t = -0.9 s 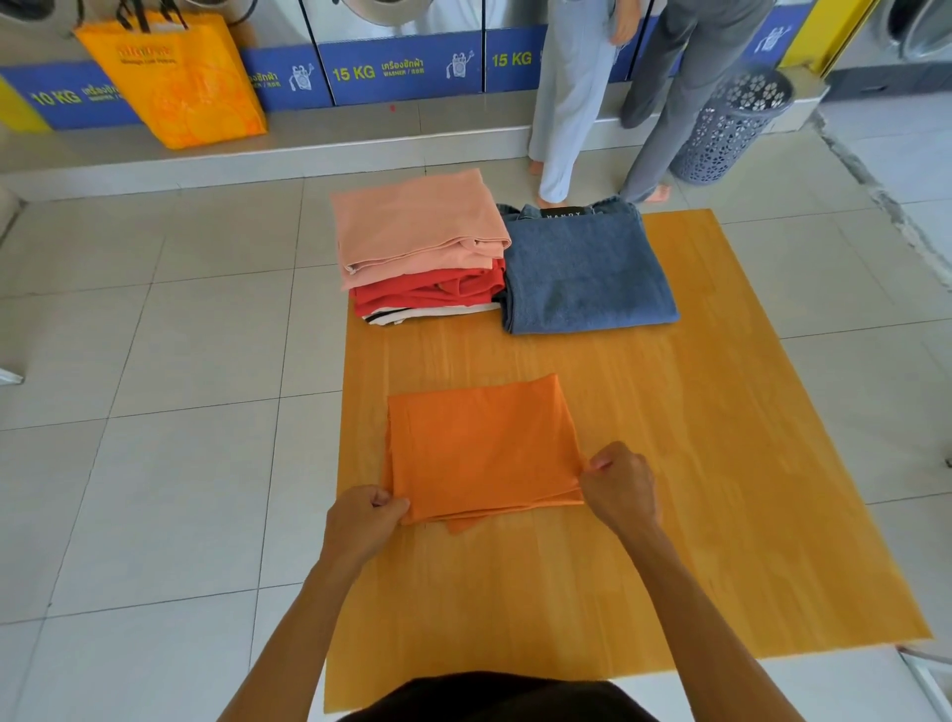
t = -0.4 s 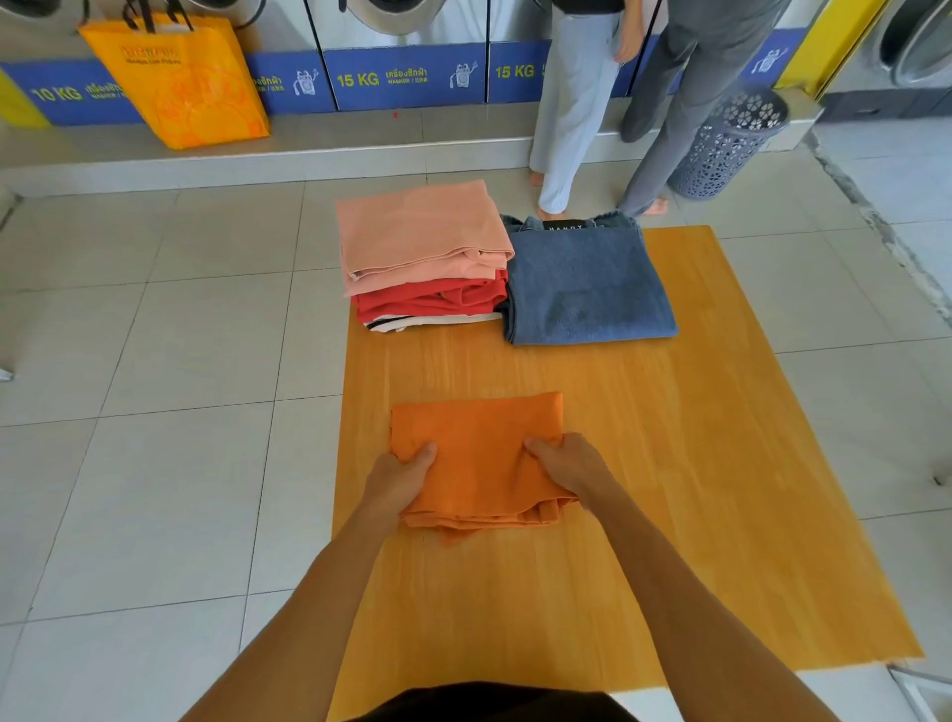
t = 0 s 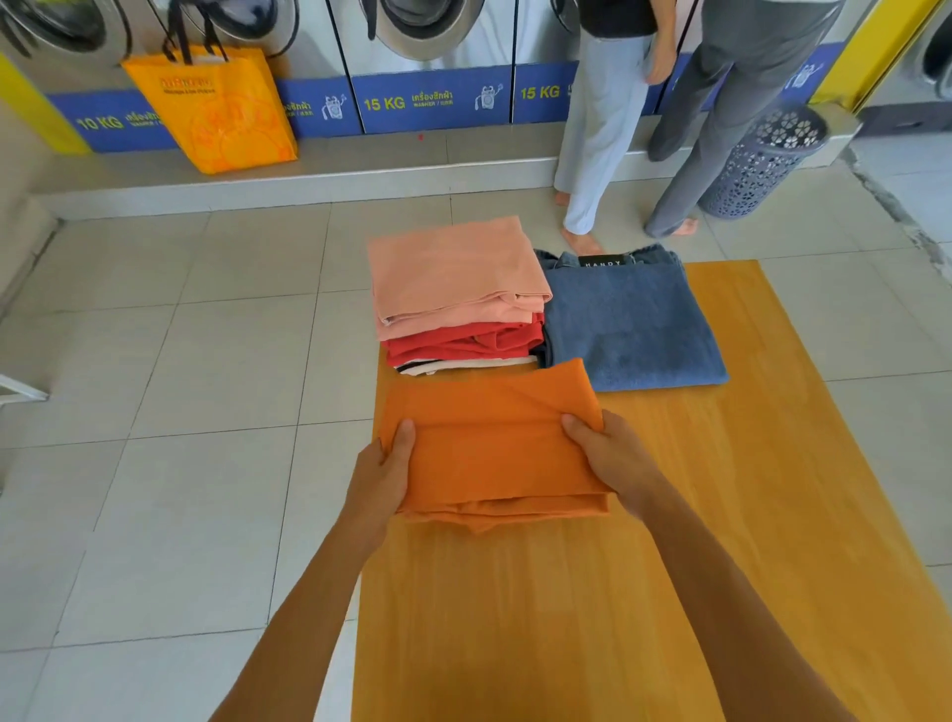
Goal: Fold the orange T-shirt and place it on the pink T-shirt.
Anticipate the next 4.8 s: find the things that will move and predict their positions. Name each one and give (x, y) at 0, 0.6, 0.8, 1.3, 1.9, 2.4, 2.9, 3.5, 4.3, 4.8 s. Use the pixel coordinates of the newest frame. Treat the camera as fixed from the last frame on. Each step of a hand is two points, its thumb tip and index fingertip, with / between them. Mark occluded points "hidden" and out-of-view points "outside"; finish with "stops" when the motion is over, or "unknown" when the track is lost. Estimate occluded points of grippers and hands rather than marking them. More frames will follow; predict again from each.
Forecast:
orange T-shirt: (495, 444) (445, 224) (459, 267) (447, 265) (457, 265) stops
left hand: (409, 418)/(399, 419) (386, 204)/(378, 220) (408, 275)/(386, 282) (388, 223)/(369, 237) (358, 232)/(365, 239) (414, 226)/(417, 205) (446, 261)/(416, 237) (438, 264)/(407, 241) (465, 264)/(446, 242) (455, 270)/(436, 242)
right hand: (564, 411)/(559, 412) (502, 211)/(508, 218) (510, 241)/(517, 253) (473, 223)/(481, 202) (401, 270)/(415, 233) (408, 273)/(419, 237) (528, 254)/(540, 259) (501, 232)/(511, 229) (554, 293)/(553, 307) (455, 256)/(463, 234)

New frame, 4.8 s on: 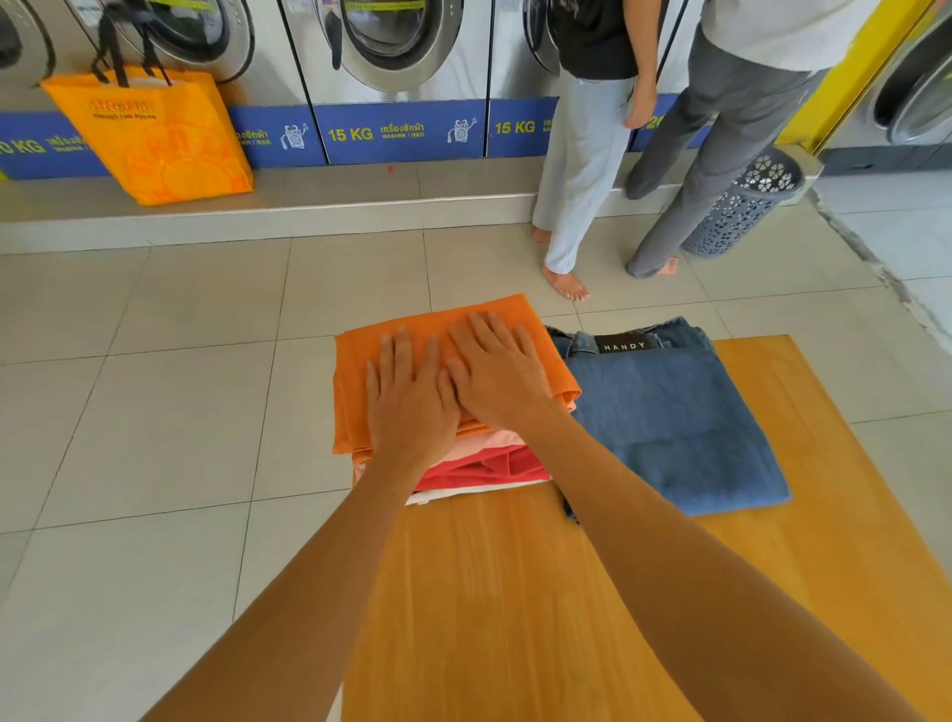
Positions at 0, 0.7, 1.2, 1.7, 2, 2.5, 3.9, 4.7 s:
left hand: (454, 373)/(426, 333) (434, 361)/(415, 325) (367, 374)/(338, 389) (346, 372)/(346, 396) (352, 340)/(338, 341) (343, 341)/(347, 325) (451, 361)/(444, 332) (433, 359)/(413, 325)
right hand: (454, 355)/(461, 322) (465, 349)/(468, 319) (532, 329)/(550, 349) (546, 355)/(550, 388) (533, 357)/(543, 333) (448, 364)/(457, 332) (465, 359)/(463, 331) (462, 359)/(461, 333)

